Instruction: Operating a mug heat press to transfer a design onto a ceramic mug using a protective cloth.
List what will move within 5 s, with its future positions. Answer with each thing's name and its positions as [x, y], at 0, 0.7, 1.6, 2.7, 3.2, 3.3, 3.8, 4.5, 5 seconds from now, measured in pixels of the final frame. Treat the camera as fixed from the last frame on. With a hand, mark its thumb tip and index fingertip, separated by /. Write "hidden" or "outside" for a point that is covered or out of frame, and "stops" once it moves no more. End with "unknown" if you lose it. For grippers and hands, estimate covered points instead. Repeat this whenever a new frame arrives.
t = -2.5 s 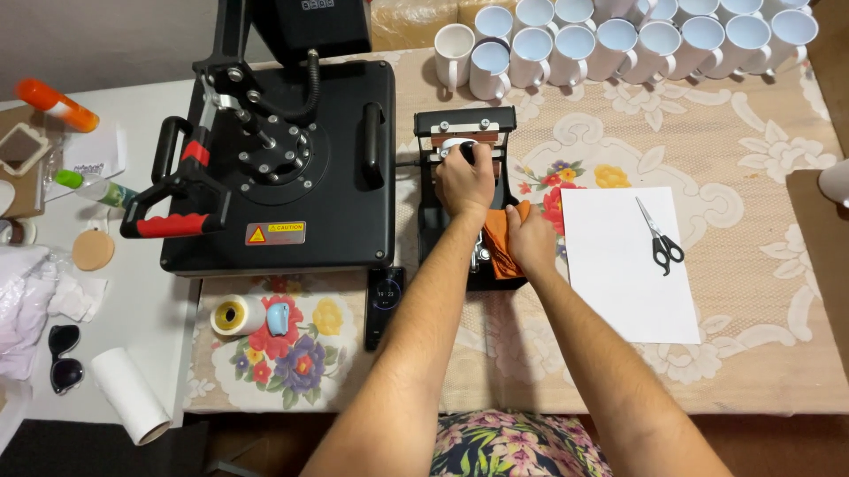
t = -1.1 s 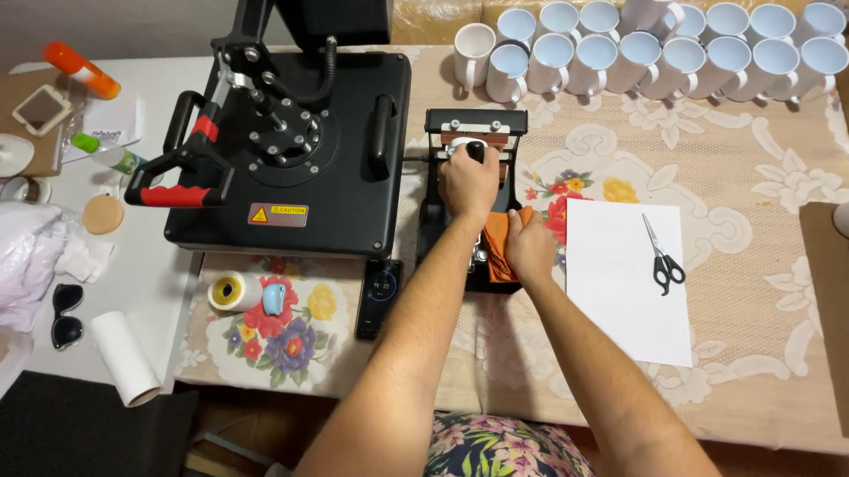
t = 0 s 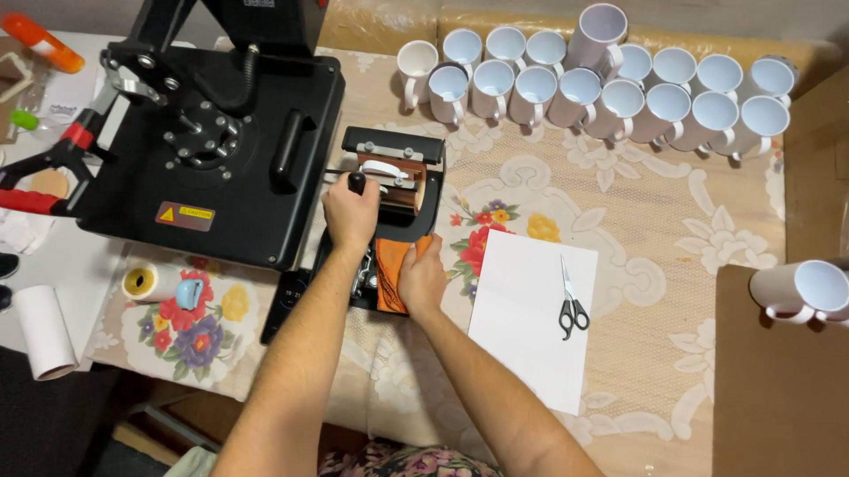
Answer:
orange cloth: [394, 272] [390, 278] [394, 302] [358, 355] [394, 320] [402, 316] [422, 244] [417, 254] [386, 402]
right hand: [415, 247]/[432, 235] [406, 250]/[424, 232] [388, 268]/[431, 259] [354, 341]/[347, 319] [346, 329]/[351, 309] [355, 320]/[365, 310] [377, 276]/[379, 283] [373, 285]/[377, 295] [383, 382]/[387, 375]

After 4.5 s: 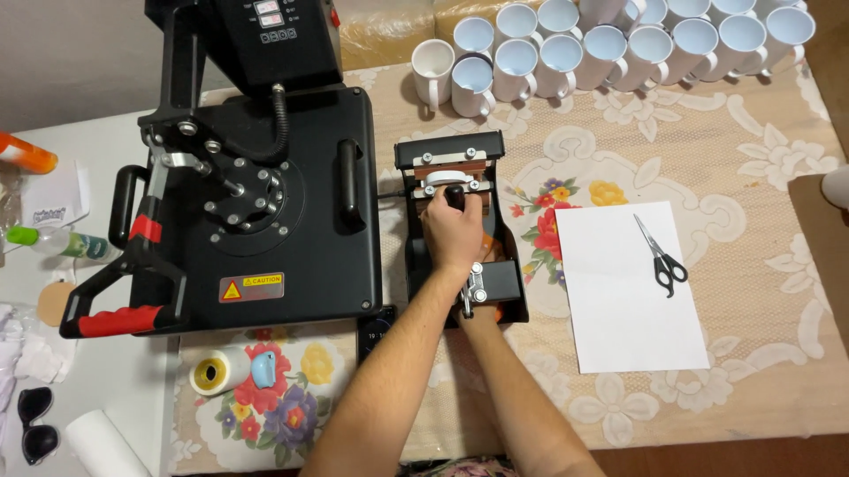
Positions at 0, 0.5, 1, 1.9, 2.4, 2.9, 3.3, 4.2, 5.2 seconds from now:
orange cloth: [490, 252] [520, 409] [638, 314] [499, 309] [593, 364] [635, 299] [500, 292] [495, 276] [496, 277]
right hand: [456, 297]/[461, 305] [512, 389]/[506, 382] [630, 285]/[605, 293] [492, 328]/[493, 314] [592, 337]/[579, 323] [601, 289]/[584, 278] [488, 256]/[512, 239] [497, 243]/[512, 242] [497, 241]/[511, 240]

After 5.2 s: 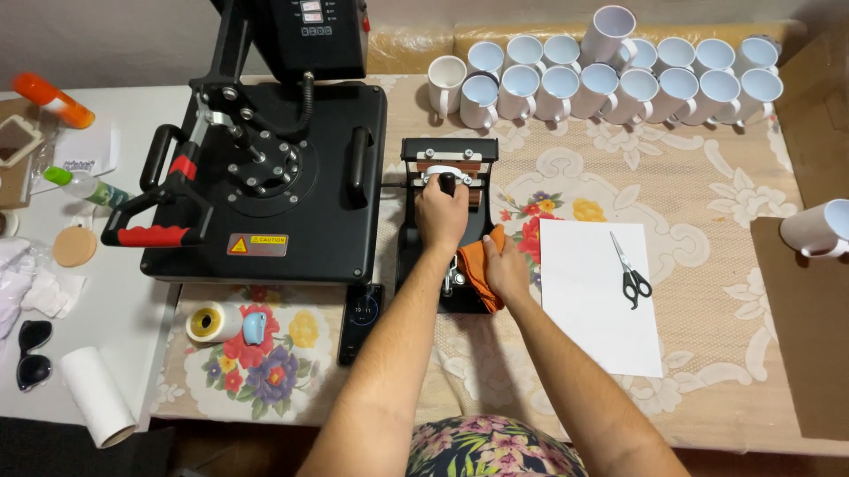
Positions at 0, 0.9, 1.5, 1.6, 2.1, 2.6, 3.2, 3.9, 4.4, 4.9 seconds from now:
orange cloth: [480, 269] [480, 268] [481, 265] [481, 266] [480, 263] [477, 246] [478, 256] [481, 270] [480, 278] [481, 262]
left hand: [456, 188]/[455, 193] [458, 188]/[456, 192] [456, 188]/[455, 196] [455, 188]/[454, 195] [458, 186]/[455, 196] [458, 187]/[454, 196] [454, 190]/[455, 161] [455, 190]/[457, 169] [454, 190]/[456, 166] [451, 200]/[448, 164]
right hand: [485, 234]/[498, 238] [485, 233]/[498, 237] [487, 232]/[501, 233] [487, 233]/[501, 233] [486, 234]/[504, 228] [485, 241]/[496, 216] [482, 240]/[497, 222] [485, 248]/[502, 246] [483, 244]/[500, 251] [485, 233]/[500, 238]

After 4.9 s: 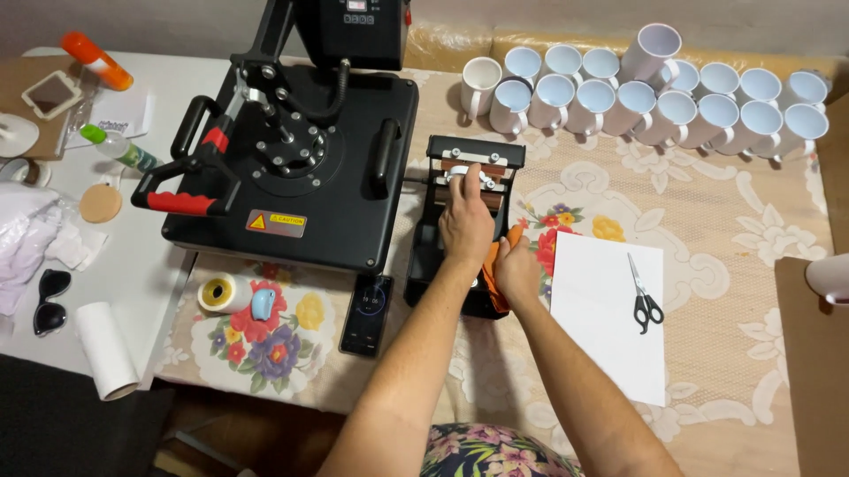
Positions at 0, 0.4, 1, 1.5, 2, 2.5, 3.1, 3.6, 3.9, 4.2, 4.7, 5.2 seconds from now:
orange cloth: [495, 268] [500, 269] [491, 302] [493, 288] [493, 276] [489, 298] [495, 266] [496, 267] [492, 286] [487, 306] [491, 307] [586, 321]
left hand: [474, 202]/[476, 165] [481, 195]/[463, 171] [483, 194]/[464, 173] [481, 201]/[466, 173] [480, 186]/[468, 173] [481, 184]/[469, 174] [482, 182]/[471, 183] [485, 192]/[469, 180] [485, 195]/[472, 186] [488, 195]/[475, 192] [497, 205]/[478, 178] [486, 201]/[468, 179]
right hand: [502, 239]/[516, 246] [504, 239]/[517, 241] [499, 272]/[519, 267] [497, 255]/[515, 259] [501, 242]/[516, 247] [497, 269]/[515, 272] [497, 239]/[516, 243] [501, 239]/[517, 242] [500, 255]/[516, 261] [498, 275]/[512, 286] [504, 276]/[516, 286] [601, 299]/[586, 297]

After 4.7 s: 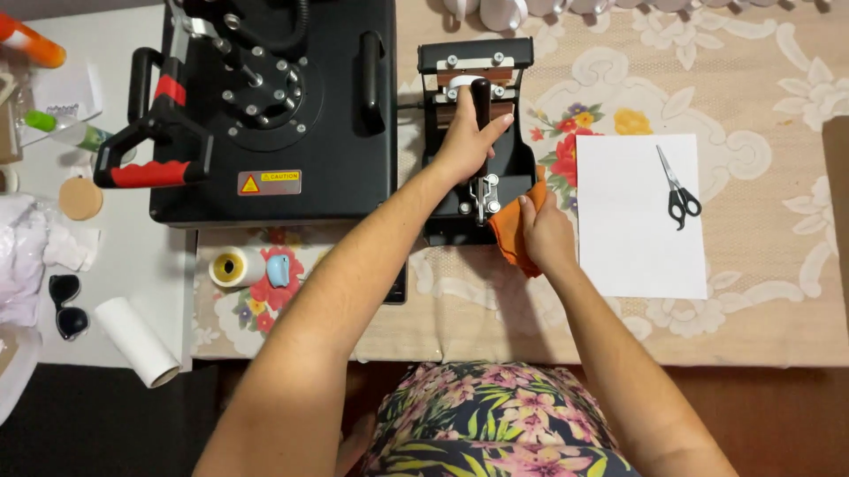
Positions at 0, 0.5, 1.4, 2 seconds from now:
orange cloth: [515, 232] [618, 228] [664, 104] [644, 29]
black mug press lever handle: [480, 109] [470, 110] [480, 225] [478, 287]
left hand: [508, 116]/[480, 88] [493, 115]/[469, 93] [501, 216]/[505, 221] [501, 299]/[492, 306]
right hand: [525, 197]/[538, 205] [633, 202]/[615, 203] [670, 56]/[653, 64] outside/[661, 10]

